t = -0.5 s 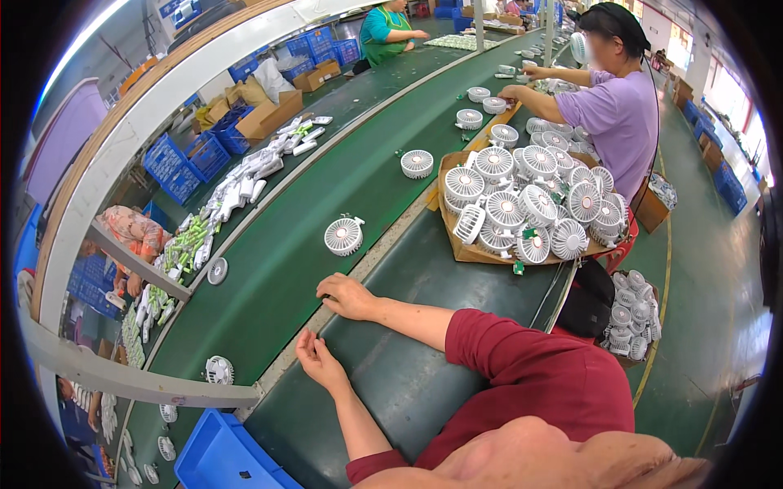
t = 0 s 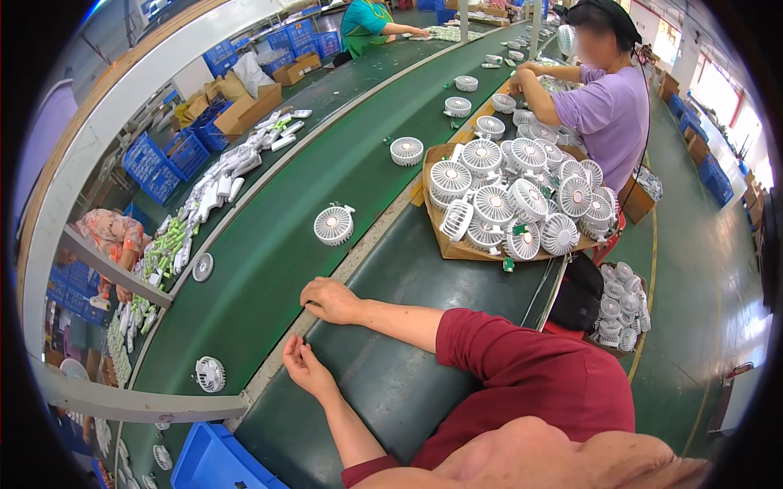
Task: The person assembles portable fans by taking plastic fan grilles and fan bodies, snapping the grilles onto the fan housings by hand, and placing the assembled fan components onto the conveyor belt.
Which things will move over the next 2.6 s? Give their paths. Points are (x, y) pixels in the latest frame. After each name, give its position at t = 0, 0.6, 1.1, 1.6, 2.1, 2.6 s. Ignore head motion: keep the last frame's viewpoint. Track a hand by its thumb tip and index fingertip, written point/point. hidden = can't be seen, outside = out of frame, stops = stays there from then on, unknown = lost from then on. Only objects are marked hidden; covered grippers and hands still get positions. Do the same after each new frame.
round white plastic fan grille: (203, 267) (203, 267) (211, 257) (213, 307) (224, 341) (238, 336)
left hand: (301, 346)/(291, 336) (307, 339)/(297, 331) (315, 337)/(303, 330) (309, 336)/(295, 330) (306, 331)/(300, 325) (271, 356)/(267, 350)
right hand: (309, 308)/(307, 305) (307, 297)/(302, 295) (226, 267)/(222, 248) (223, 294)/(229, 286) (232, 335)/(219, 321) (246, 354)/(234, 320)

